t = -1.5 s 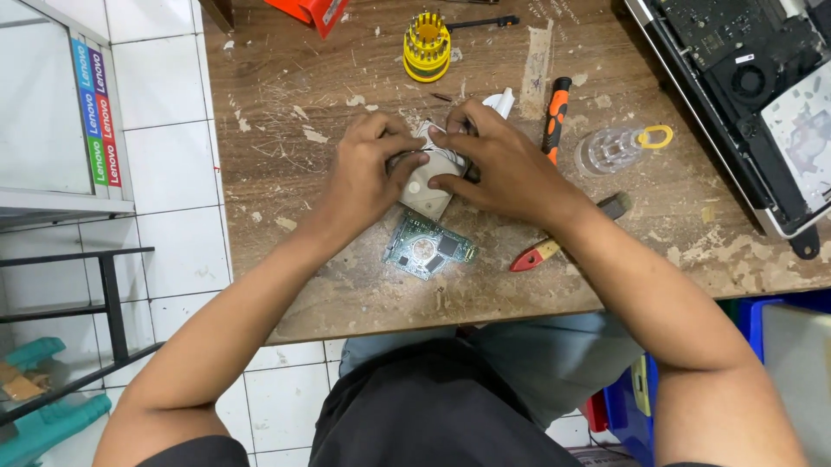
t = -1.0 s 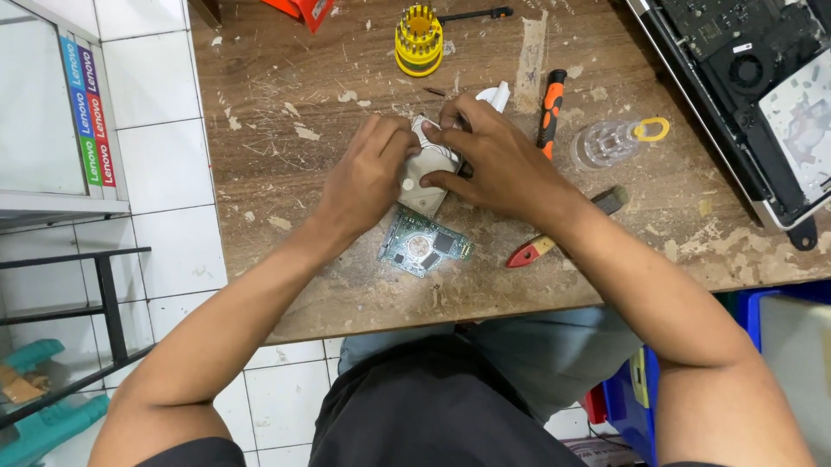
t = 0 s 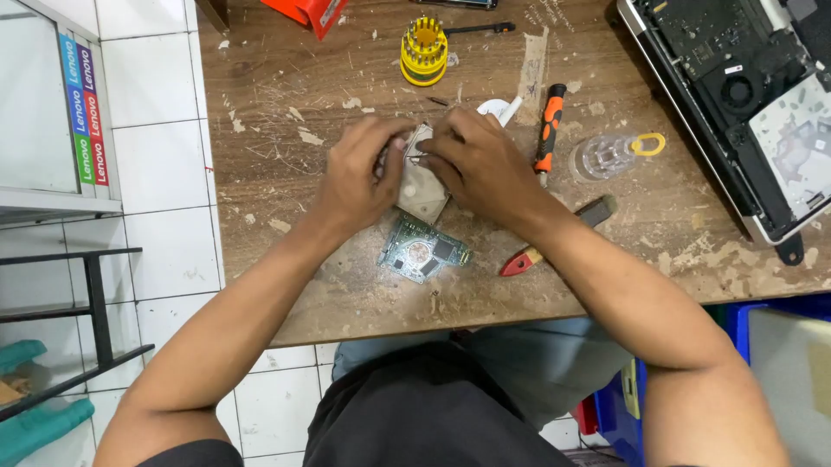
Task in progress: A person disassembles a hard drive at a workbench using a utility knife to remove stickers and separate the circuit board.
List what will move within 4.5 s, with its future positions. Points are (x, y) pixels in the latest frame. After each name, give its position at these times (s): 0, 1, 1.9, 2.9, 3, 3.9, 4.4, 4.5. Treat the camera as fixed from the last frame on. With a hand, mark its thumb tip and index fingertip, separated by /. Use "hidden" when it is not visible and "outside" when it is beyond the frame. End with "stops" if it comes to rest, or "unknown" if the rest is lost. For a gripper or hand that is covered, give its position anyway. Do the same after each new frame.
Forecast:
silver metal hard drive: (423, 179) (410, 193) (409, 200) (409, 189) (405, 189) (403, 183) (405, 192) (405, 191)
left hand: (406, 140)/(420, 131) (370, 124)/(457, 130) (385, 140)/(466, 152) (356, 148)/(462, 125) (350, 151)/(458, 123) (406, 194)/(434, 124) (401, 225)/(437, 133) (402, 226)/(440, 134)
right hand: (425, 157)/(423, 154) (410, 197)/(399, 184) (411, 193)/(406, 194) (435, 228)/(441, 211) (441, 233)/(454, 208) (406, 201)/(423, 222) (411, 204)/(421, 204) (412, 207)/(416, 207)

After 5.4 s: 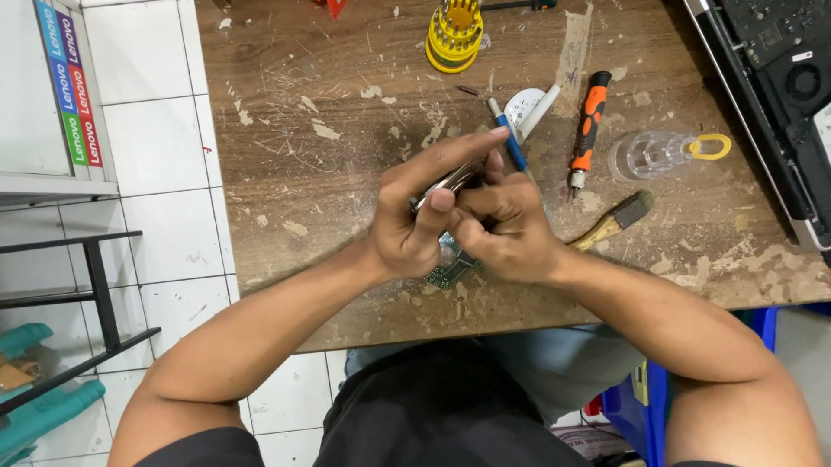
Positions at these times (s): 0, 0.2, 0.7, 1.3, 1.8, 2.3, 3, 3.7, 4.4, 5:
silver metal hard drive: (454, 184) (445, 179) (448, 195) (455, 213) (444, 188) (446, 188) (445, 171) (441, 179) (451, 177) (435, 170)
left hand: (435, 193)/(499, 127) (429, 193)/(498, 126) (437, 254)/(498, 141) (487, 285)/(505, 163) (450, 198)/(495, 129) (449, 199)/(504, 124) (392, 183)/(496, 99) (431, 214)/(491, 116) (421, 172)/(494, 128) (372, 168)/(476, 106)
right hand: (448, 207)/(475, 245) (450, 198)/(471, 238) (443, 224)/(466, 220) (439, 240)/(457, 241) (446, 214)/(472, 236) (438, 212)/(475, 242) (436, 202)/(458, 199) (435, 197)/(457, 219) (449, 194)/(459, 230) (445, 191)/(447, 212)

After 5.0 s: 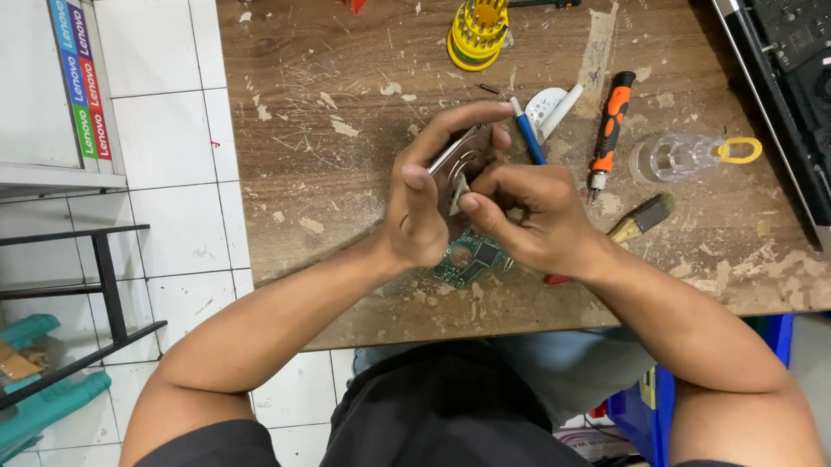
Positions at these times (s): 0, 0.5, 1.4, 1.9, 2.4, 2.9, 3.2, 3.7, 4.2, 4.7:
silver metal hard drive: (461, 169) (463, 168) (503, 222) (493, 231) (486, 218) (482, 146) (525, 156) (516, 153) stops
left hand: (402, 166)/(506, 104) (400, 154)/(514, 104) (459, 167)/(539, 197) (450, 134)/(554, 223) (429, 122)/(548, 169) (465, 187)/(510, 82) (570, 222)/(568, 65) (545, 184)/(567, 96) (535, 166)/(578, 94) (541, 176)/(579, 96)
right hand: (469, 191)/(470, 211) (463, 209)/(460, 203) (476, 213)/(502, 170) (496, 170)/(511, 173) (543, 134)/(549, 140) (480, 194)/(487, 191) (528, 182)/(512, 196) (504, 180)/(513, 204) (494, 184)/(509, 219) (498, 180)/(525, 205)

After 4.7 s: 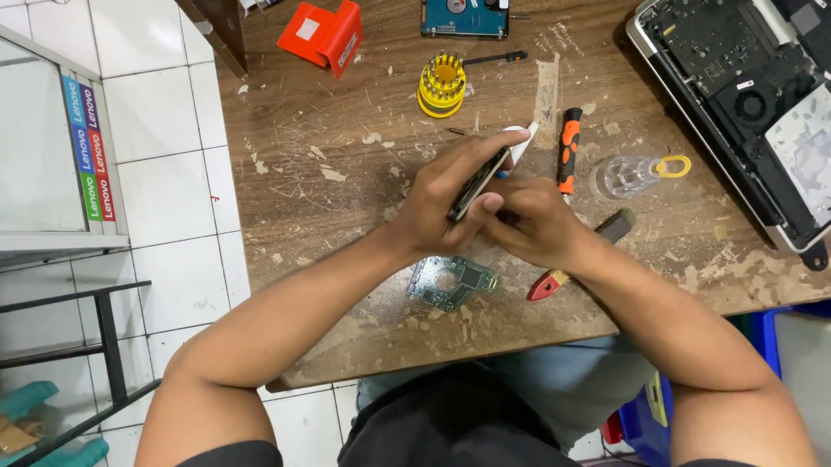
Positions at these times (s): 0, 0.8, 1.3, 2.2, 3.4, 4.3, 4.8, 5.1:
silver metal hard drive: (479, 185) (486, 178) (489, 179) (480, 171) (466, 201) (463, 220) (457, 190) (458, 208)
left hand: (500, 200)/(524, 133) (491, 182)/(529, 132) (499, 178)/(539, 125) (468, 158)/(514, 124) (446, 119)/(520, 161) (477, 122)/(528, 159) (441, 101)/(523, 158) (458, 117)/(492, 134)
right hand: (470, 208)/(498, 228) (473, 213)/(496, 251) (477, 210)/(487, 253) (475, 194)/(484, 238) (456, 211)/(455, 195) (459, 203)/(457, 202) (460, 214)/(460, 166) (463, 203)/(460, 180)

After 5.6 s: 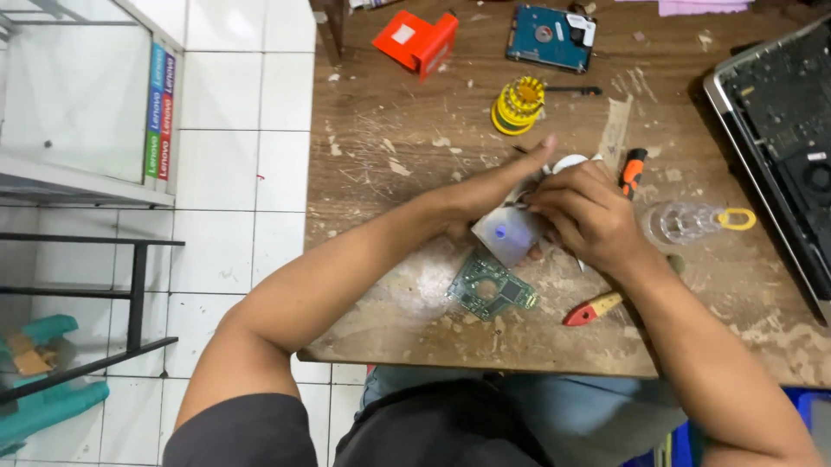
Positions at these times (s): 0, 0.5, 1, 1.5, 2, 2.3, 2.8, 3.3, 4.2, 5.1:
left hand: (574, 130)/(555, 154) (572, 142)/(565, 183) (570, 132)/(563, 165) (563, 121)/(563, 149) (577, 160)/(560, 177) (522, 219)/(535, 171) (508, 208)/(509, 208) (512, 209)/(505, 207) (507, 221)/(514, 198) (496, 203)/(498, 200)
right hand: (533, 201)/(529, 199) (540, 185)/(535, 185) (537, 173)/(529, 175) (525, 198)/(522, 178) (524, 190)/(526, 188) (522, 191)/(529, 192) (552, 193)/(554, 193) (540, 243)/(530, 214) (528, 246)/(513, 204) (508, 248)/(522, 215)

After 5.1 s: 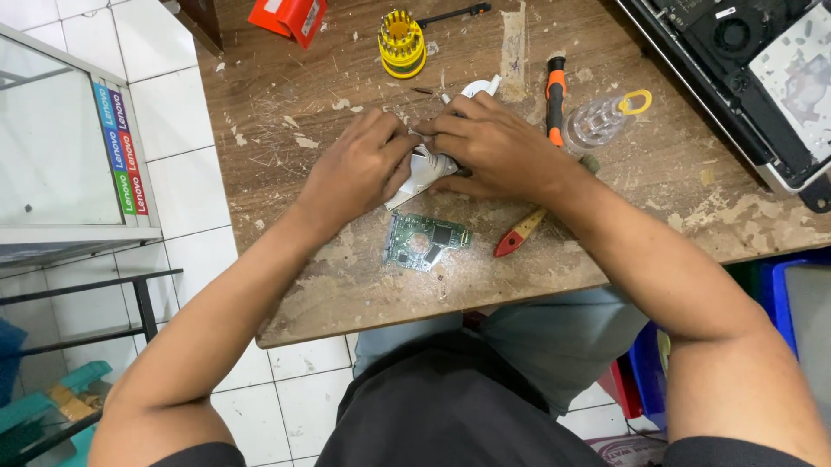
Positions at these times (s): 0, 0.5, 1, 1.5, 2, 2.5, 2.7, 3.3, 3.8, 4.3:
silver metal hard drive: (421, 169) (413, 171) (406, 170) (411, 160) (409, 162) (408, 163) (407, 162) (407, 162) (405, 162) (414, 170)
left hand: (409, 151)/(414, 147) (399, 155)/(411, 150) (404, 149)/(407, 140) (425, 259)/(377, 251) (421, 305)/(377, 324) (373, 344)/(377, 327) (360, 355)/(380, 327) (421, 313)/(367, 336) (418, 319)/(365, 340) (388, 168)/(376, 162)
right hand: (426, 192)/(436, 156) (413, 166)/(428, 152) (416, 151)/(419, 155) (417, 146)/(418, 149) (418, 147)/(416, 145) (417, 147)/(416, 144) (417, 147)/(416, 145) (417, 150)/(416, 146) stops

